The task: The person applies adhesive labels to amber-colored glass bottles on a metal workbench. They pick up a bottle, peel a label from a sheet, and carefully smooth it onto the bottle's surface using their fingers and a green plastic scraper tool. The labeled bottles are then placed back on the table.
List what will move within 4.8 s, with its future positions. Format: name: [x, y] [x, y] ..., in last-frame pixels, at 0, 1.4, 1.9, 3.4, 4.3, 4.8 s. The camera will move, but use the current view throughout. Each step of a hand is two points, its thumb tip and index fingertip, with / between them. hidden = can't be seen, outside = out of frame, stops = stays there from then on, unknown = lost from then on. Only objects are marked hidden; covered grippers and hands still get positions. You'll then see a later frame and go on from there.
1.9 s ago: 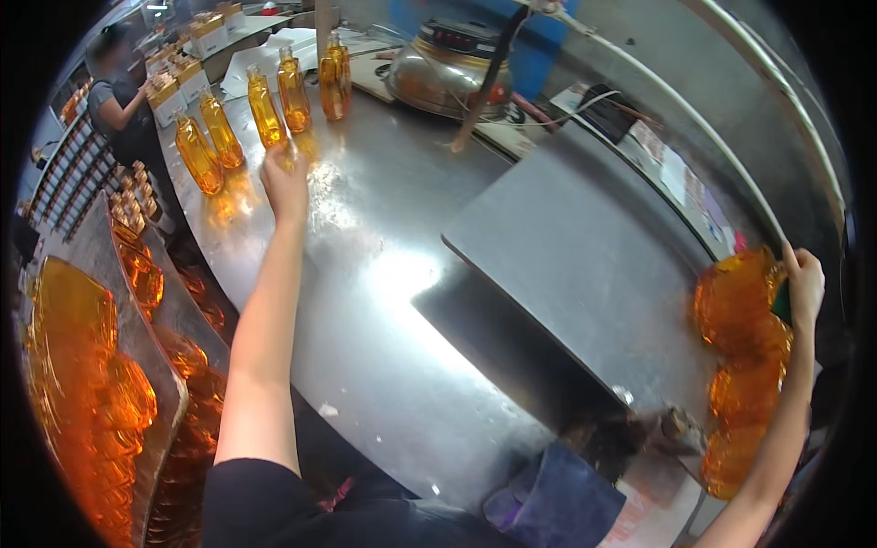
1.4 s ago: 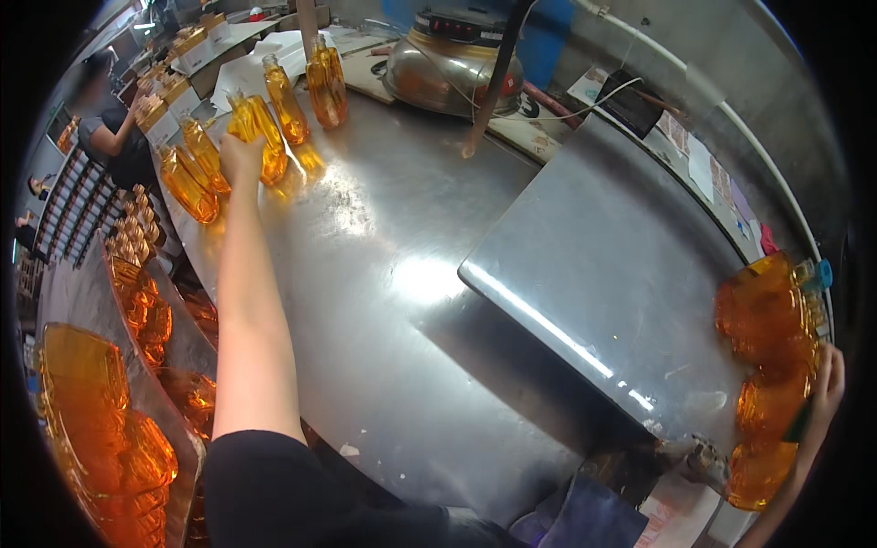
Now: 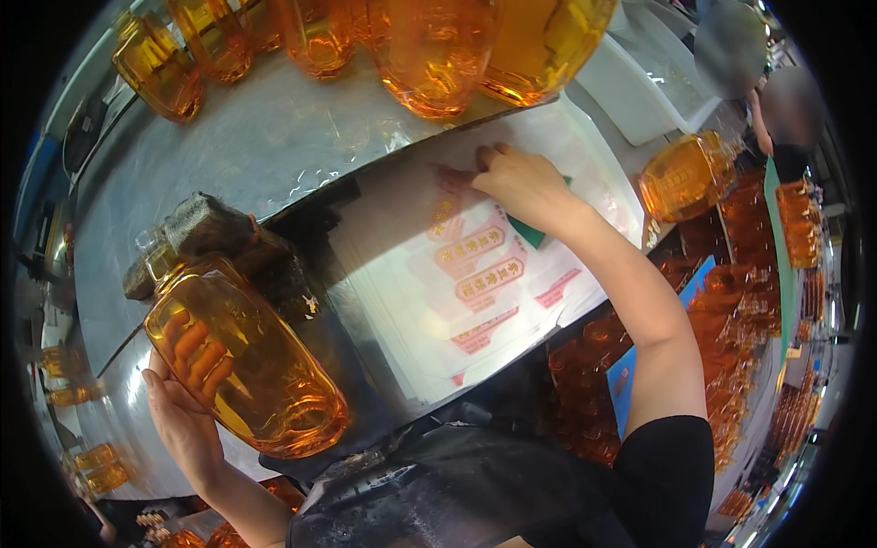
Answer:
green plastic scraper: [529, 227] [298, 419] hidden [375, 219] [276, 407] [225, 479]
pink label with gold lettering: [455, 199] [262, 400] [252, 339] [256, 354] [258, 343] [217, 364]
left hand: [139, 366]/[169, 322] [308, 435]/[190, 356] [270, 391]/[183, 303] [281, 411]/[192, 313] [180, 435]/[149, 343] [132, 408]/[139, 321]
right hand: [489, 183]/[469, 178] [205, 351]/[211, 334] [287, 407]/[219, 302] [320, 191]/[349, 105] [301, 416]/[276, 416] [237, 428]/[207, 425]

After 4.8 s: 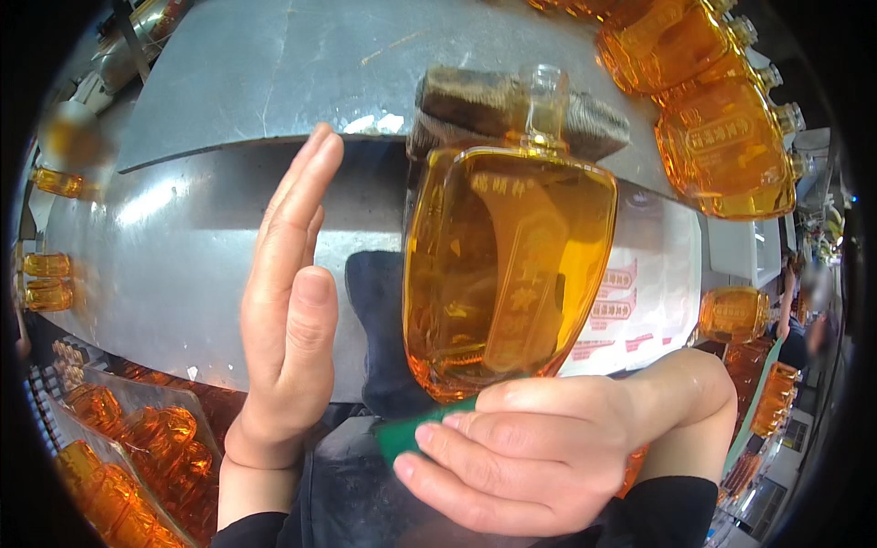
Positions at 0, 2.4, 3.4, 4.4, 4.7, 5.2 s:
green plastic scraper: [418, 433] hidden [612, 266] [707, 326] [739, 388] [702, 362]
amber glass bottle: hidden [500, 236] [397, 260] [460, 243] [485, 259] [420, 272]
pink label with gold lettering: [615, 278] hidden [574, 237] [687, 253] [724, 329] [672, 332]
left hand: [333, 277]/[331, 135] [313, 249]/[408, 189] [277, 217]/[301, 170] [463, 399]/[479, 336] [442, 412]/[382, 295] [276, 261]/[226, 139]
right hand: [466, 360]/[437, 347] [754, 281]/[742, 276] [597, 216]/[586, 192] [713, 263]/[725, 257] [755, 337]/[764, 329] [689, 335]/[703, 322]

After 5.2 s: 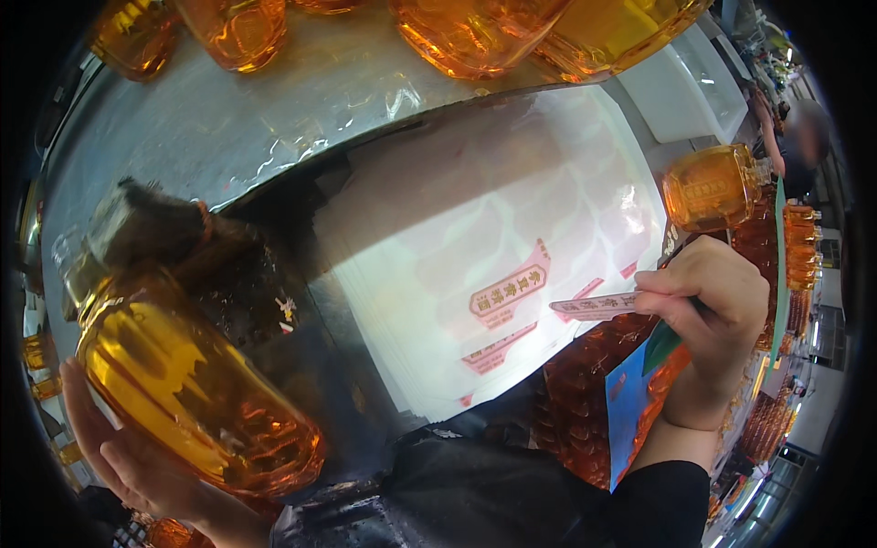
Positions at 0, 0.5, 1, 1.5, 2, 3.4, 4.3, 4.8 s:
green plastic scraper: [660, 345] [639, 335] [306, 537] [321, 523] [333, 510] [203, 412] hidden hidden
amber glass bottle: [199, 390] [202, 382] [188, 401] [208, 386] [211, 381] [201, 400] [182, 402] [182, 402]
pink label with gold lettering: [598, 306] [573, 289] [277, 463] [242, 366] [241, 358] [235, 361] [208, 349] [225, 389]
left hand: [91, 447]/[62, 373] [294, 508]/[247, 454] [279, 512]/[166, 434] [233, 428]/[136, 352] [238, 433]/[127, 333] [262, 429]/[91, 330] [116, 455]/[97, 359] [108, 420]/[92, 355]
right hand: [627, 304]/[647, 276] [600, 287]/[624, 261] [217, 485]/[208, 454] [242, 414]/[131, 346] [282, 458]/[170, 328] [203, 394]/[121, 298] [216, 451]/[190, 470] unknown

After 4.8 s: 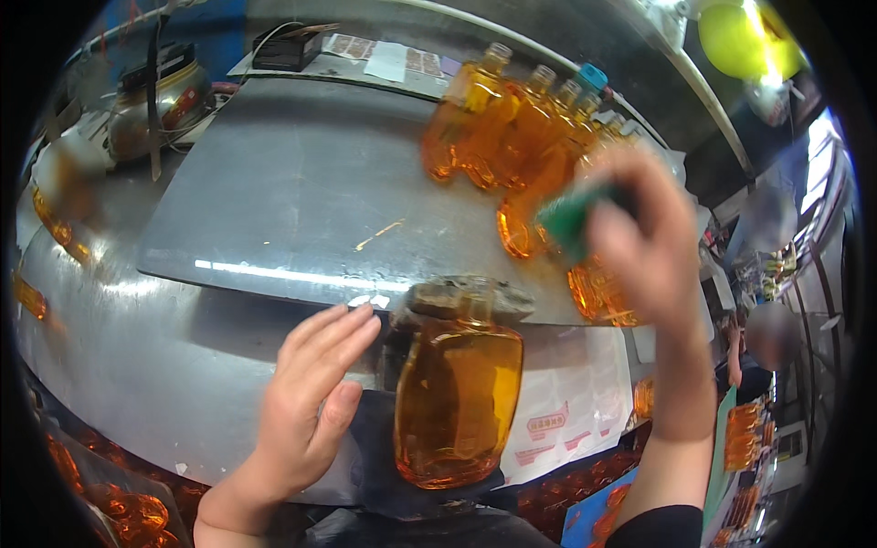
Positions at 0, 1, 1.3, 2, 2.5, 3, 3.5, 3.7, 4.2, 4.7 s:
green plastic scraper: [575, 219] [531, 93] [560, 110] [525, 331] [461, 468] [657, 298] [591, 79] [580, 110] [590, 88] [636, 190]
amber glass bottle: [456, 401] [456, 401] [456, 401] [456, 401] [456, 401] [456, 401] [351, 252] [295, 157] [345, 75] [368, 80]
amber glass bottle: [456, 123] [436, 113] stops
amber glass bottle: [499, 134] [499, 134] [499, 134] [499, 134] [499, 134] [499, 134] [519, 91] [517, 134] [491, 114] [491, 114]
amber glass bottle: [532, 134] [532, 134] [532, 134] [532, 134] [532, 134] [532, 134] [534, 137] [535, 138] [537, 140] [497, 103]
pink label with gold lettering: [470, 404] [470, 404] [470, 404] [470, 404] [465, 406] [469, 405] [368, 283] [305, 195] [361, 63] hidden
left hand: [362, 379]/[371, 323] [272, 365]/[283, 342] [279, 368]/[289, 342] [317, 396]/[327, 369] [320, 389]/[336, 361] [487, 289]/[464, 266] [482, 394]/[433, 341] [314, 50]/[289, 62] outside [419, 3]/outside
right hand: [595, 215]/[578, 189] [470, 52]/[467, 40] [500, 42]/[499, 40] [486, 338]/[491, 290] [485, 478]/[468, 481] [684, 279]/[656, 263] [528, 52]/[545, 58] [532, 79]/[546, 79] [541, 44]/[559, 55] [587, 142]/[591, 137]

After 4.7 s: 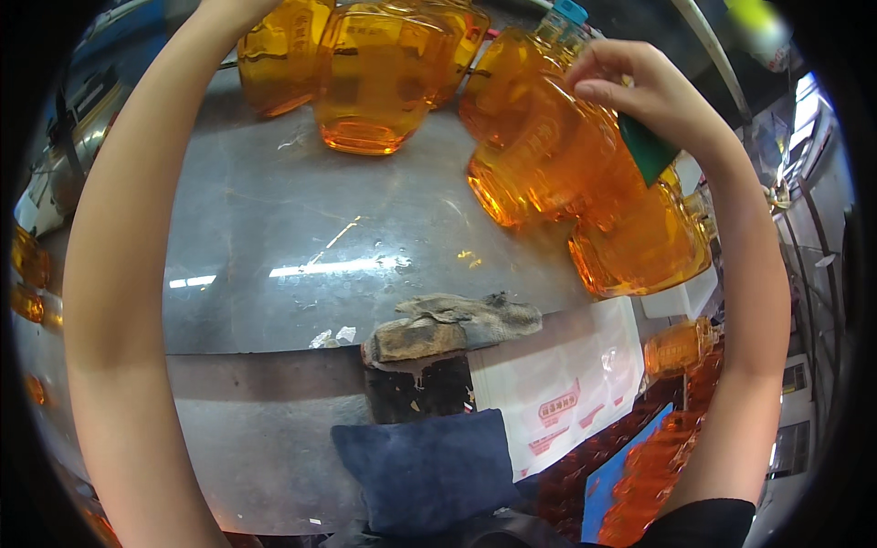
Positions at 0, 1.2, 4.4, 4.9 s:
green plastic scraper: [645, 148] [724, 480] [592, 469] [582, 442]
amber glass bottle: [534, 158] [578, 161] stops
amber glass bottle: [281, 58] [331, 37] stops
left hand: outside [480, 43]/[485, 20] [484, 408]/[452, 382] [433, 432]/[387, 400]
right hand: [578, 89]/[581, 83] [704, 472]/[720, 445] [573, 446]/[572, 425] [581, 416]/[570, 386]

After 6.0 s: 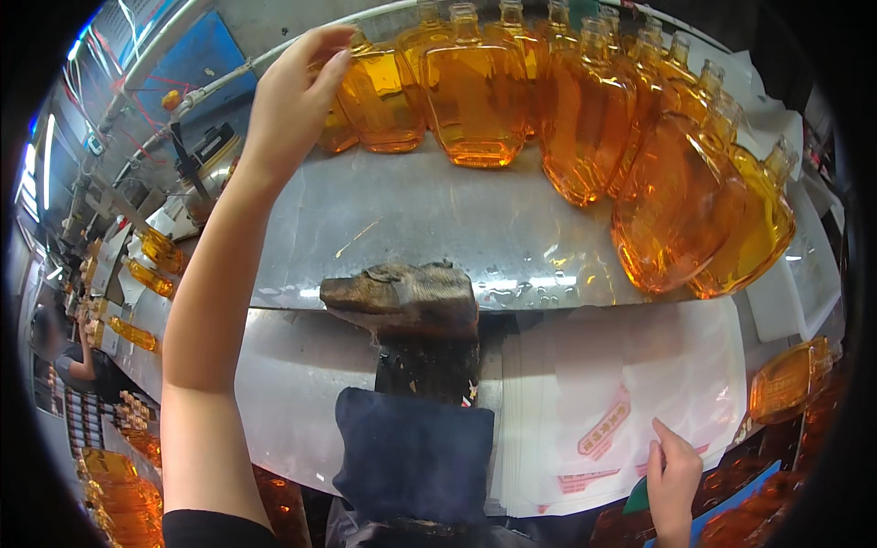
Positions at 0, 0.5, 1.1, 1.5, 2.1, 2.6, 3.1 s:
amber glass bottle: [474, 103] [474, 97] [299, 146] [286, 140] [276, 128] stops
amber glass bottle: [558, 66] [558, 66] [558, 66] [558, 66] [522, 86] [523, 89] [512, 86]
left hand: [348, 53]/[352, 31] [488, 19]/[482, 3] [270, 85]/[273, 67] [258, 83]/[258, 69] outside [531, 14]/[532, 5] [521, 8]/[510, 4]
right hand: [657, 445]/[659, 423] [648, 448]/[650, 424] [645, 431]/[646, 405] [640, 425]/[640, 406] [641, 438]/[644, 412] stops

